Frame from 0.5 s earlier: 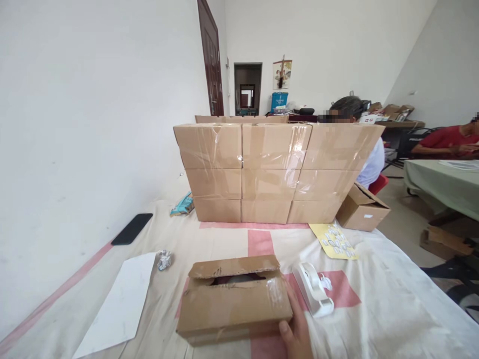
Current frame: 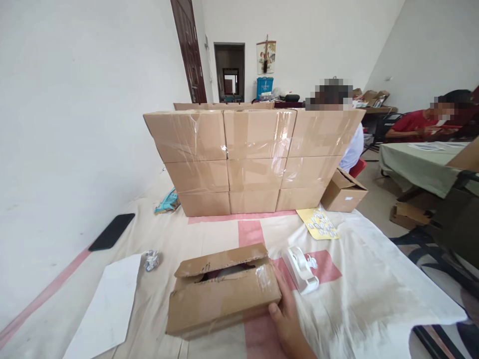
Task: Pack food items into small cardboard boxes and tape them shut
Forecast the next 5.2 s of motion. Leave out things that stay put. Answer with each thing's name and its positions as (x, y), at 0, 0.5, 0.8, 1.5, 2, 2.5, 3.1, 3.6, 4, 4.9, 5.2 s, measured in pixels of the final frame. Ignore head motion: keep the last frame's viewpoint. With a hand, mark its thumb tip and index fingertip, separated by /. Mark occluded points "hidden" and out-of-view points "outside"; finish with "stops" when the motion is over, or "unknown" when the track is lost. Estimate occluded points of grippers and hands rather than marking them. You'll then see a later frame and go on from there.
cardboard box with torn tape marks: (223, 292) (210, 288) stops
right hand: (269, 304)/(270, 266) (291, 300)/(285, 263) (331, 257)/(325, 260) (312, 264)/(307, 273) (304, 266)/(311, 281) (307, 267)/(314, 281) (313, 277)/(322, 291) (317, 285)/(327, 301) (319, 289)/(334, 309) (315, 289)/(332, 306) (315, 293)/(332, 307)

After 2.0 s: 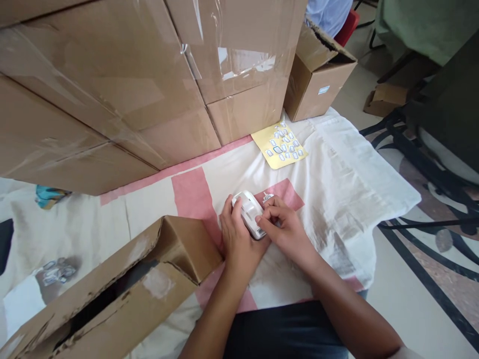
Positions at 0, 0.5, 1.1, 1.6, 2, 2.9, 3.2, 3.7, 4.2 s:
strip of clear tape: hidden hidden hidden (270, 239) (271, 242) (269, 237) (272, 236) (279, 248) (247, 304)
left hand: (264, 222)/(241, 198) (265, 222)/(237, 198) (266, 224)/(239, 199) (268, 228)/(239, 199) (266, 229)/(240, 199) (269, 229)/(240, 198) (264, 227)/(241, 198) (270, 228)/(239, 200) (248, 309)/(245, 296)
right hand: (255, 216)/(265, 229) (257, 217)/(266, 231) (266, 227)/(276, 241) (270, 235)/(281, 249) (272, 238)/(289, 255) (270, 236)/(287, 250) (271, 237)/(288, 250) (281, 254)/(292, 261) (252, 318)/(254, 325)

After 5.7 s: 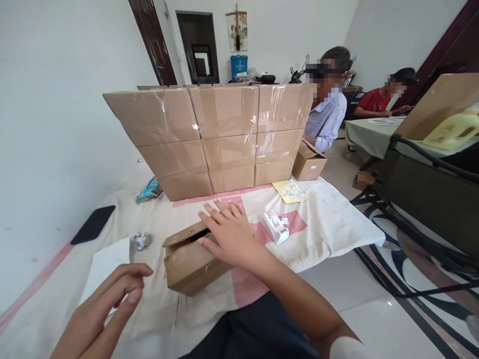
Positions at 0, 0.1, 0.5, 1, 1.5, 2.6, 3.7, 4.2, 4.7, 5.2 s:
cardboard box with torn tape marks: (202, 249) (204, 253) (207, 251) (208, 249) (208, 249) (203, 241) (221, 229) stops
small white label sticker: hidden hidden hidden hidden hidden hidden hidden (292, 188) (261, 208) (254, 219)
strip of clear tape: hidden (153, 277) (174, 256) (172, 246) (173, 246) hidden hidden hidden hidden hidden
right hand: (200, 241)/(202, 217) (196, 243)/(200, 219) (198, 243)/(202, 220) (200, 242)/(202, 220) (200, 242)/(202, 220) (281, 199)/(275, 203) (289, 192)/(287, 193) (290, 187)/(288, 188) (262, 208)/(255, 194) (255, 219)/(243, 202)

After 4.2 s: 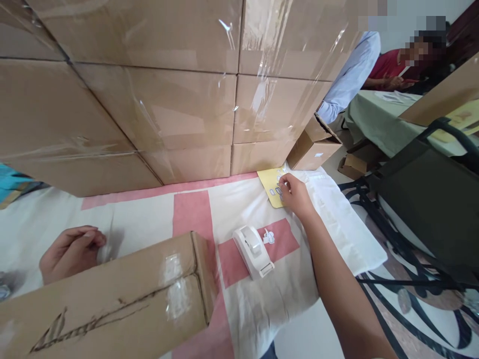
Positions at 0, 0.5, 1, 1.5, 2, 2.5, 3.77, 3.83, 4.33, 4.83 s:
cardboard box with torn tape marks: (109, 304) (109, 304) (109, 304) (109, 304) (109, 304) (109, 304) (98, 347) (97, 348) (258, 349) (299, 263)
small white label sticker: (287, 185) (229, 261) (215, 272) (211, 291) (211, 294) (211, 299) hidden hidden hidden hidden
left hand: (101, 234)/(96, 234) (101, 231)/(95, 231) (107, 233)/(102, 230) (111, 232)/(109, 228) (109, 228)/(109, 227) (106, 228)/(107, 229) (115, 227)/(117, 227) (118, 228)/(119, 226) (125, 235)/(129, 231) (130, 238)/(134, 236)
right hand: (283, 184)/(281, 185) (233, 252)/(219, 228) (220, 262)/(195, 235) (209, 290)/(223, 282) (215, 287)/(214, 296) (217, 275)/(224, 286) outside/(200, 282) outside/(203, 290) outside unknown

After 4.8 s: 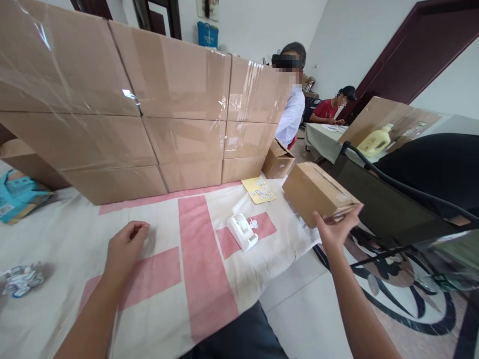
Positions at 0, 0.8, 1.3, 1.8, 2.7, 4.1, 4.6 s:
cardboard box with torn tape marks: (275, 236) (296, 188) (309, 185) (307, 189) (290, 168) (283, 169) (283, 169)
blue snack bag: (21, 195) (21, 195) (21, 195) (21, 195) (21, 195) hidden (183, 275)
open empty cardboard box: (30, 162) (30, 162) (30, 162) (30, 162) (30, 162) outside (135, 226)
left hand: (147, 228)/(148, 230) (152, 228)/(151, 230) (157, 226)/(154, 231) (158, 226)/(156, 230) (156, 227)/(159, 227) unknown

